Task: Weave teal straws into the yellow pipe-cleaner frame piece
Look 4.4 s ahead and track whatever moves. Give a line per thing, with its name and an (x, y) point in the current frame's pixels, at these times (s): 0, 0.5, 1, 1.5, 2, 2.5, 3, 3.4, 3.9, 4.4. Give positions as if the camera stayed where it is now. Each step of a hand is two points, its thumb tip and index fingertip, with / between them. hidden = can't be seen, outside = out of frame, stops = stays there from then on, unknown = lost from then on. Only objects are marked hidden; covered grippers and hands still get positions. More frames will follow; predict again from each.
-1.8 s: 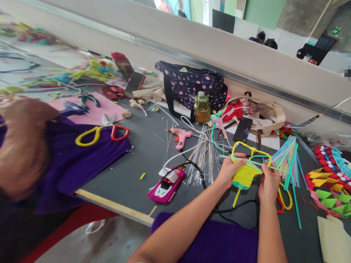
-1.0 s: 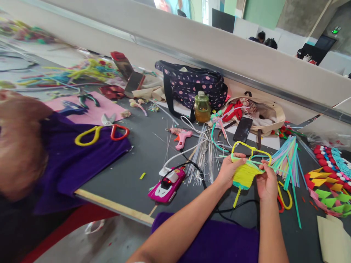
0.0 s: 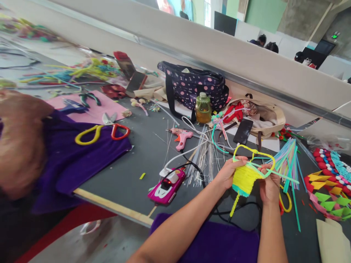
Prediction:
light teal pipe cleaner: (257, 171) (255, 171) (254, 169) (253, 167) (252, 168) (250, 163) (249, 161) (250, 164) stops
right hand: (261, 170)/(262, 167) (258, 170)/(259, 166) (259, 168)/(258, 166) (259, 166)/(259, 167) (271, 166)/(270, 170) (261, 167)/(258, 163) (265, 165)/(261, 164) (268, 166)/(265, 165) (271, 165)/(264, 163) (258, 167)/(258, 168)

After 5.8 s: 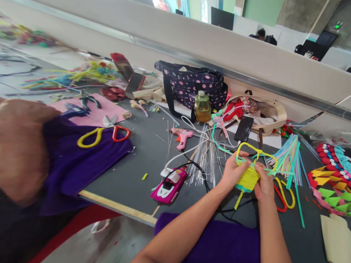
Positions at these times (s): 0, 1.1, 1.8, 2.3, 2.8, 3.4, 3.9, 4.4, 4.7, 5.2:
yellow pipe-cleaner frame piece: (250, 173) (254, 171) (254, 170) (252, 170) (251, 171) (252, 175) (256, 178) (255, 178) (249, 174) (252, 178)
left hand: (251, 162)/(248, 156) (245, 154)/(242, 155) (244, 154)/(241, 156) (243, 154)/(240, 154) (242, 155)/(239, 155) (239, 154)/(228, 143) (252, 168)/(256, 168) (255, 166)/(252, 162) (252, 163)/(250, 162) (257, 170)/(255, 166)
right hand: (256, 165)/(256, 165) (262, 164)/(263, 164) (270, 163)/(268, 162) (269, 164)/(269, 162) (269, 164)/(272, 163) (271, 165)/(271, 165) (273, 166)/(272, 166) (271, 165)/(270, 166) (271, 164)/(284, 162) (260, 166)/(258, 166)

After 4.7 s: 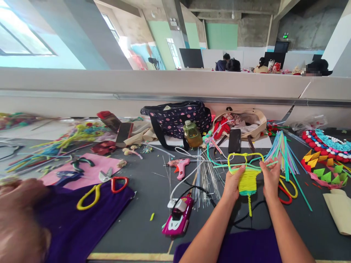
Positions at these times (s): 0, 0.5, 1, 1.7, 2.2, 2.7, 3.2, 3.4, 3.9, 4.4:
yellow pipe-cleaner frame piece: (247, 177) (250, 179) (246, 175) (249, 174) (247, 173) (250, 175) (249, 175) (250, 165) (248, 163) (244, 170)
light teal pipe cleaner: (250, 166) (247, 166) (256, 168) (252, 164) (250, 163) (250, 166) (248, 166) (243, 167) (241, 175) (244, 162)
left hand: (245, 166)/(245, 166) (251, 171)/(249, 168) (248, 169)/(245, 165) (248, 169)/(245, 166) (246, 168)/(245, 161) (249, 169)/(247, 160) (251, 171)/(247, 168) (251, 172)/(248, 172) (248, 171)/(246, 167) (241, 165)/(240, 162)
right hand: (262, 162)/(274, 156) (253, 166)/(252, 167) (289, 163)/(289, 163) (269, 166)/(268, 167) (270, 164)/(268, 165) (261, 165)/(258, 165) (252, 168)/(251, 160) (244, 171)/(240, 163) (243, 175)/(238, 176) (274, 161)/(277, 160)

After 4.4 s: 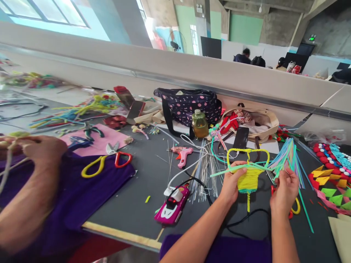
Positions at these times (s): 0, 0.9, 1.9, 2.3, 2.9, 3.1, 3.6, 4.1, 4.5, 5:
light teal pipe cleaner: (250, 166) (252, 168) (256, 170) (257, 170) (255, 171) (255, 171) (252, 173) (251, 175) (251, 173) (253, 171)
left hand: (247, 169)/(245, 165) (248, 169)/(246, 169) (247, 172)/(251, 168) (245, 171)/(249, 167) (246, 171)/(249, 169) (250, 171)/(250, 171) (251, 170)/(249, 171) (251, 171)/(249, 172) (256, 178)/(253, 172) (248, 168)/(248, 170)
right hand: (283, 172)/(286, 171) (261, 174)/(259, 173) (266, 173)/(264, 173) (263, 173)/(262, 172) (262, 176)/(260, 174) (262, 177)/(260, 174) (256, 180)/(254, 176) (255, 179)/(251, 173) (257, 177)/(254, 176) (262, 174)/(261, 174)

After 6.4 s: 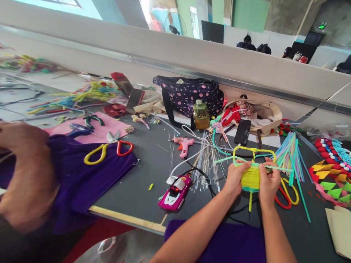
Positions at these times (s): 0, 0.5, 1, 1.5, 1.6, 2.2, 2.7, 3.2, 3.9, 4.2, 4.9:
yellow pipe-cleaner frame piece: (252, 175) (253, 176) (251, 174) (251, 175) (252, 174) (250, 171) (248, 169) (251, 170) (257, 173) (260, 176) (260, 173)
left hand: (251, 163)/(246, 167) (253, 165)/(247, 167) (249, 162)/(244, 163) (250, 163)/(245, 163) (251, 162)/(244, 163) (248, 160)/(244, 162) (245, 159)/(242, 160) (247, 159)/(244, 160) (243, 167)/(247, 163) (249, 169)/(248, 168) (247, 163)/(246, 159)
right hand: (262, 166)/(264, 167) (265, 165)/(267, 163) (269, 167)/(268, 162) (266, 164)/(266, 164) (267, 165)/(266, 165) (270, 164)/(271, 164) (266, 164)/(269, 162) (269, 163)/(273, 166) (274, 164)/(276, 165) (275, 165)/(276, 166) (280, 164)/(282, 169)

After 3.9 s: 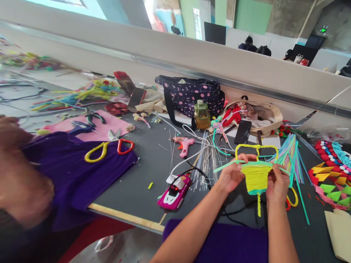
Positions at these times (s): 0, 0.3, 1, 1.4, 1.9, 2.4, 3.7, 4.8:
yellow pipe-cleaner frame piece: (257, 174) (259, 177) (259, 174) (260, 172) (262, 172) (260, 171) (257, 167) (256, 168)
light teal pipe cleaner: (254, 164) (257, 167) (259, 163) (260, 162) (262, 161) (260, 161) (258, 159) (256, 160)
left hand: (243, 168)/(246, 164) (249, 170)/(247, 169) (247, 164)/(246, 159) (243, 157)/(244, 160) (235, 153)/(241, 157) (246, 158)/(251, 156) (243, 156)/(244, 155) (245, 156)/(244, 157)
right hand: (274, 165)/(276, 167) (274, 166)/(276, 167) (280, 166)/(281, 170) (281, 166)/(284, 171) (283, 166)/(286, 171) (282, 165)/(283, 170) (278, 164)/(277, 165) (268, 164)/(268, 163)

